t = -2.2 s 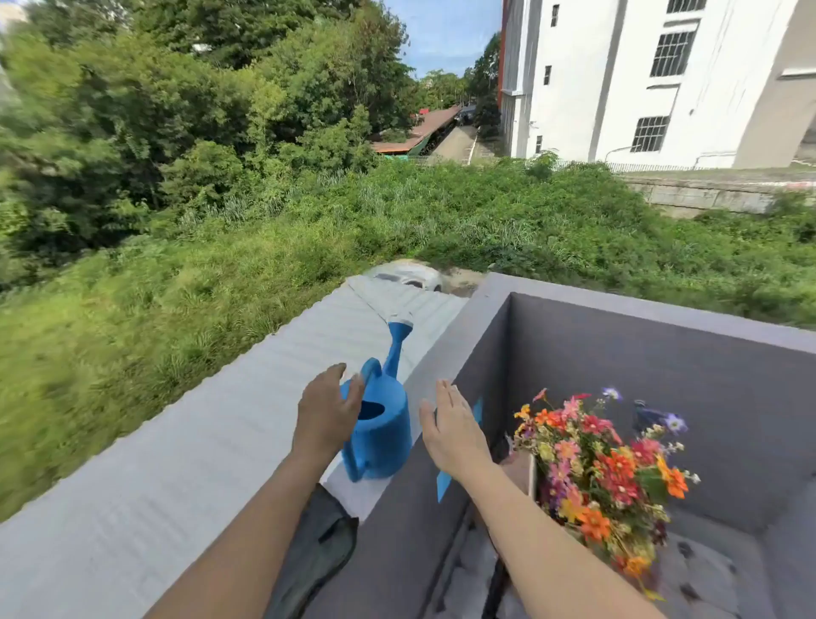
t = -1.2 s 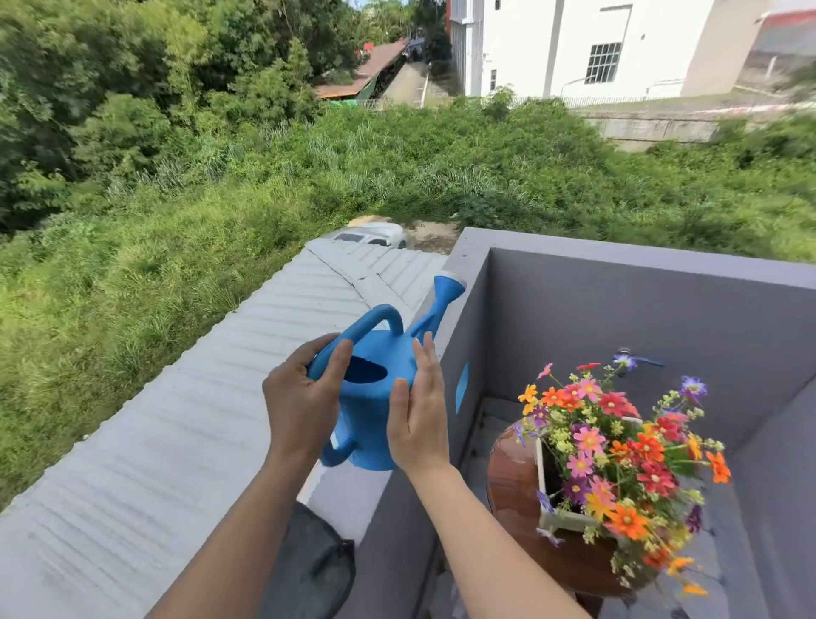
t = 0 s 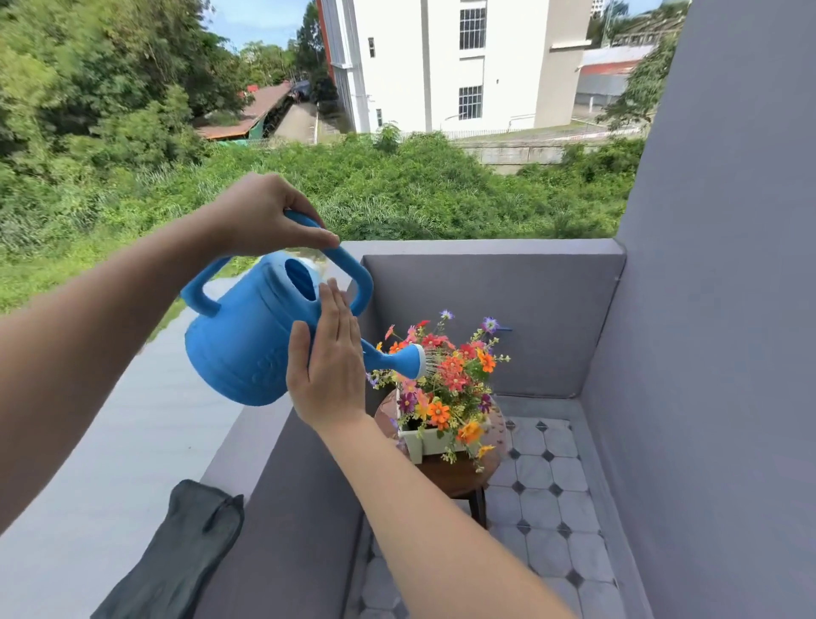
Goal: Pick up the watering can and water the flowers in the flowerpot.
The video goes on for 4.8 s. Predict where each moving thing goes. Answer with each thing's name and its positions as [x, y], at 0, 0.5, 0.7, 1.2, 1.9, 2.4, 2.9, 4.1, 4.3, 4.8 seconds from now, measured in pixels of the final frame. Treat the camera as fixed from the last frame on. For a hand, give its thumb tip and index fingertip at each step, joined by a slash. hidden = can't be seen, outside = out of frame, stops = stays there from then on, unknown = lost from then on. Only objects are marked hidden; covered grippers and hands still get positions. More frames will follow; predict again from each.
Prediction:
blue watering can: [258, 329] [241, 311] [250, 310] [248, 294] [250, 312] [251, 305] [252, 290] [207, 312] [225, 305] [214, 315]
left hand: [339, 240]/[326, 240] [348, 234]/[333, 233] [357, 229]/[344, 230] [366, 214]/[349, 215] [356, 220]/[337, 221] [349, 206]/[331, 209] [339, 192]/[322, 194] [326, 211]/[308, 213] [329, 197]/[311, 199] [334, 212]/[316, 215]
right hand: [301, 318]/[324, 285] [293, 308]/[317, 274] [296, 303]/[325, 268] [301, 291]/[334, 250] [280, 318]/[336, 268] [281, 312]/[337, 263] [280, 295]/[327, 245] [241, 316]/[300, 257] [259, 305]/[315, 248] [252, 319]/[312, 257]

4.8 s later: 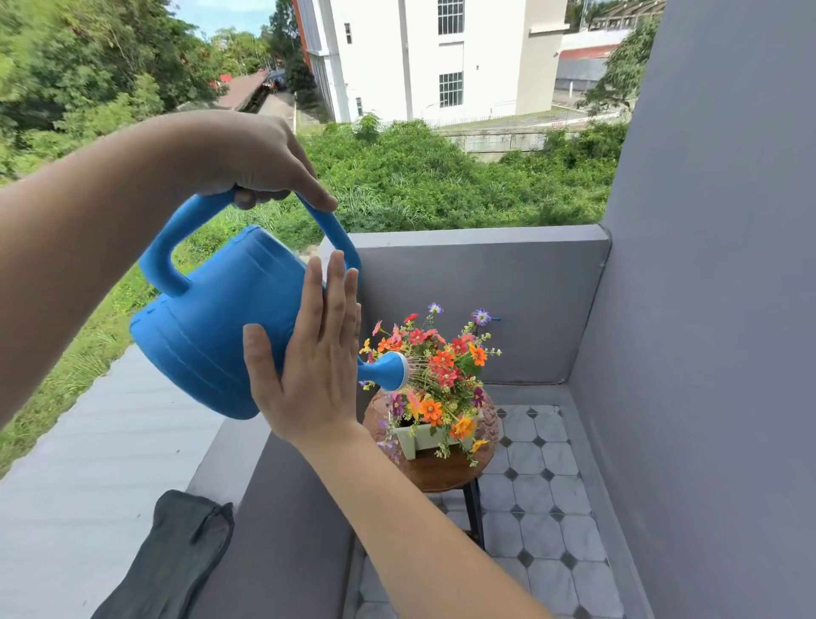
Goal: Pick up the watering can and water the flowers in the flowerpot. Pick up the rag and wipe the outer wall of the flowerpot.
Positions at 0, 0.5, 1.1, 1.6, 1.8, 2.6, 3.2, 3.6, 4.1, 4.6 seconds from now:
blue watering can: [223, 316] [218, 309] [215, 308] [232, 330] [233, 348] [226, 376] [239, 391] [248, 393] stops
dark grey rag with yellow underside: [172, 558] [172, 558] [172, 558] [172, 558] [172, 558] [172, 558] [172, 558] [172, 558] [172, 558] [197, 565]
left hand: [333, 209]/[313, 212] [322, 205]/[290, 202] [314, 190]/[293, 197] [298, 200]/[281, 211] [250, 228]/[247, 237] [175, 327]/[181, 329] [211, 380]/[204, 380] [221, 383]/[215, 382] [187, 451]/[177, 438] [208, 542]/[182, 563]
right hand: [259, 319]/[314, 256] [255, 310]/[315, 246] [250, 310]/[306, 243] [257, 318]/[292, 253] [243, 336]/[273, 278] [238, 350]/[264, 318] [249, 382]/[263, 357] [261, 383]/[272, 359] [266, 450]/[290, 421] [231, 530]/[252, 508]

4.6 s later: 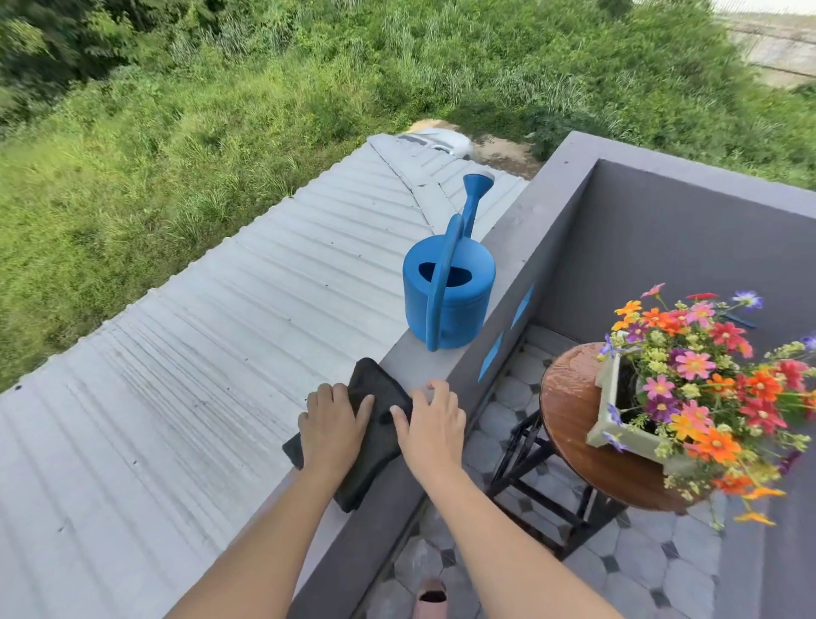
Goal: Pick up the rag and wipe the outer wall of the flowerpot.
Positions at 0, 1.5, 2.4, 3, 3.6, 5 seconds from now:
dark grey rag with yellow underside: [367, 428] [614, 449] [612, 401] [618, 383] [641, 378] outside
pale green flowerpot with colorful flowers: [686, 396] [660, 387] [685, 352] [689, 350] [687, 348] outside
left hand: [371, 405]/[346, 408] [603, 427]/[586, 415] [592, 385]/[583, 367] [607, 410]/[604, 379] [601, 403]/[626, 377] [717, 288]/[761, 242]
right hand: [394, 408]/[414, 397] [652, 463]/[658, 442] [662, 401]/[667, 390] [685, 392]/[691, 387] [680, 390]/[689, 383] outside

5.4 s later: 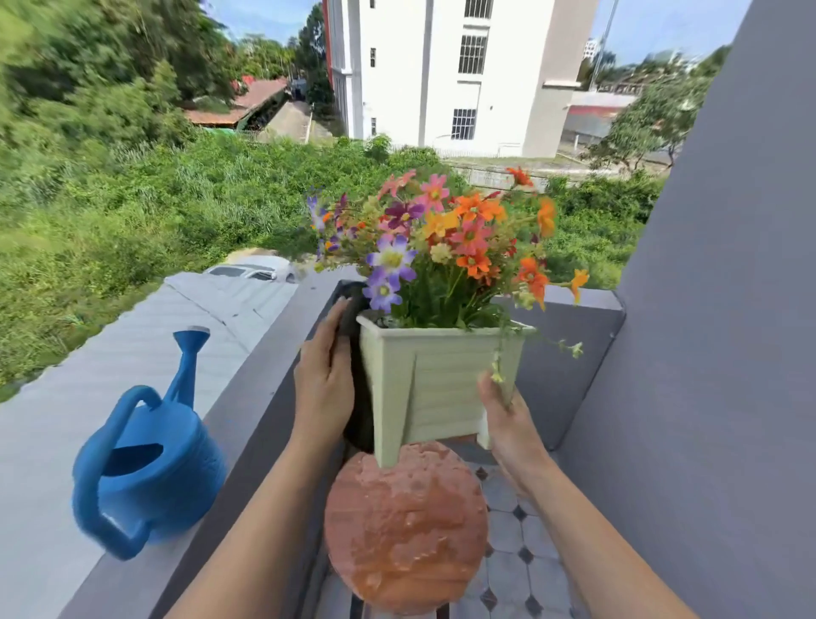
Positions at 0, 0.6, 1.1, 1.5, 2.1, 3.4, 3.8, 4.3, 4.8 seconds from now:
dark grey rag with yellow underside: [356, 373] [392, 413] [347, 398] [367, 436] [321, 309] [369, 353] [378, 379] [371, 380] [381, 403]
pale green flowerpot with colorful flowers: [436, 325] [480, 295] [460, 305] [437, 307] [424, 305] [479, 300] [452, 285] [458, 269] [459, 275]
left hand: [343, 330]/[349, 296] [382, 401]/[392, 357] [325, 325]/[334, 300] [358, 336]/[368, 330] [365, 339]/[345, 315] [394, 402]/[391, 346] [381, 428]/[421, 375] [375, 418]/[405, 368] [375, 382]/[376, 319]
right hand: [477, 369]/[465, 359] [520, 353]/[498, 343] [519, 357]/[495, 345] [503, 360]/[466, 350] [472, 368]/[446, 349] [502, 363]/[491, 347] [486, 357]/[493, 318] [482, 348]/[479, 321] [515, 360]/[473, 335]

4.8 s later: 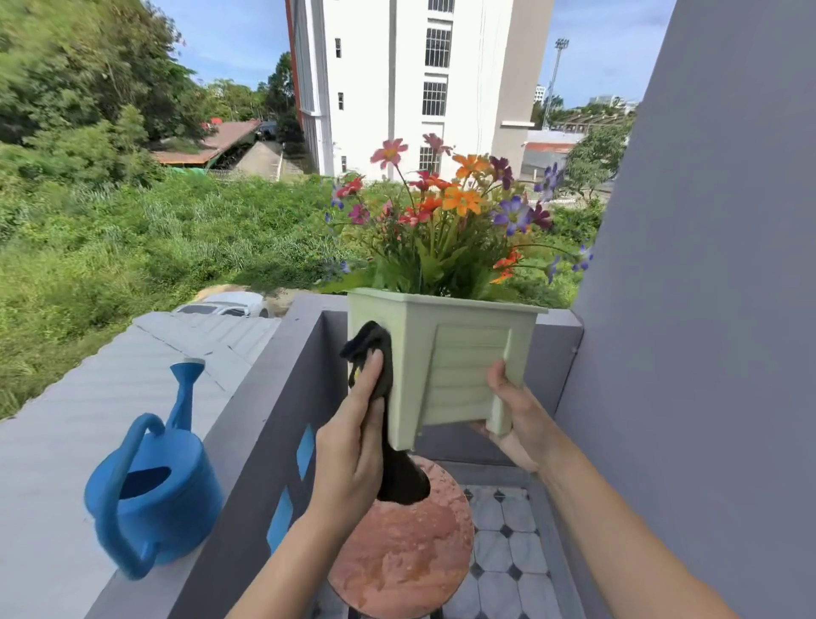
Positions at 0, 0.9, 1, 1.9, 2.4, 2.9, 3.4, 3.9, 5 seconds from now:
dark grey rag with yellow underside: [385, 415] [381, 399] [400, 396] [366, 475] [370, 440] [387, 456] [377, 433] [369, 426] [382, 446]
pale green flowerpot with colorful flowers: [444, 303] [453, 317] [451, 323] [455, 318] [401, 267] [443, 286] [462, 302] [458, 316] [480, 314]
left hand: [378, 397]/[379, 342] [373, 345]/[385, 304] [392, 352]/[412, 321] [383, 390]/[381, 365] [349, 358]/[348, 342] [382, 370]/[353, 332] [382, 339]/[370, 283] [365, 332]/[374, 293] [374, 360]/[379, 335]
right hand: [495, 371]/[458, 354] [511, 390]/[466, 372] [509, 389]/[467, 373] [534, 386]/[480, 369] [508, 366]/[521, 313] [474, 359]/[458, 336] [506, 380]/[472, 366] [515, 406]/[466, 378] [519, 413]/[485, 381]

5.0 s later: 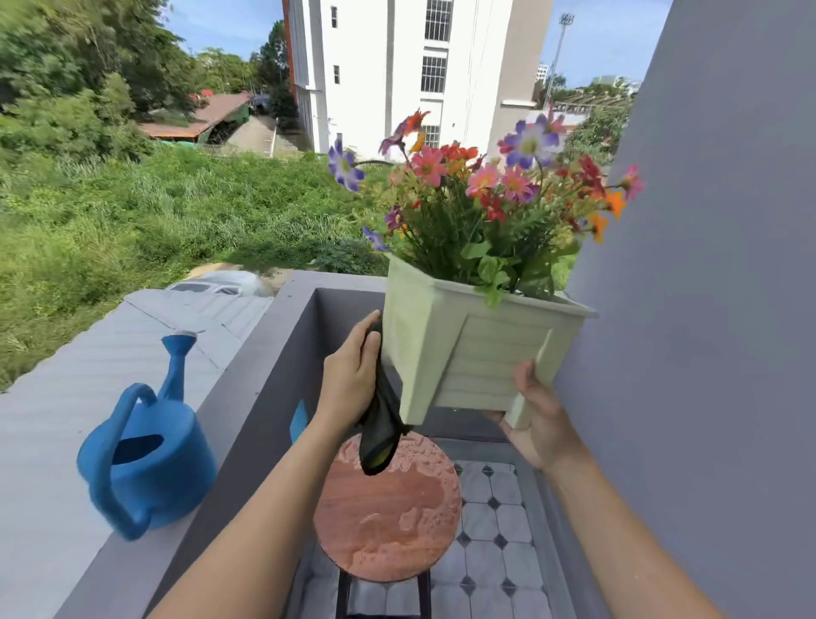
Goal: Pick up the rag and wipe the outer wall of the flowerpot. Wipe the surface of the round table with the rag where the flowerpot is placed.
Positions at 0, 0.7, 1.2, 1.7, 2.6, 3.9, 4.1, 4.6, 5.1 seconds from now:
dark grey rag with yellow underside: [380, 419] [367, 513] [405, 542] [437, 542] [402, 455] [366, 539] [378, 575] [394, 585] [400, 589]
pale green flowerpot with colorful flowers: [482, 287] [501, 362] [523, 358] [533, 368] [489, 363] [445, 360] [448, 360] [458, 360] [471, 361]
left hand: [372, 334]/[378, 310] [402, 473]/[375, 472] [439, 593]/[414, 578] [454, 561]/[463, 539] [426, 450]/[412, 428] [389, 541]/[364, 504] [413, 579]/[370, 546] outside/[406, 549] [403, 603]/[422, 579]
right hand: [518, 385]/[484, 356] [507, 414]/[503, 406] [519, 400]/[528, 398] [530, 406]/[537, 401] [494, 395]/[500, 388] [453, 391]/[460, 384] [458, 390]/[464, 384] [469, 389]/[476, 380] [481, 389]/[487, 378]

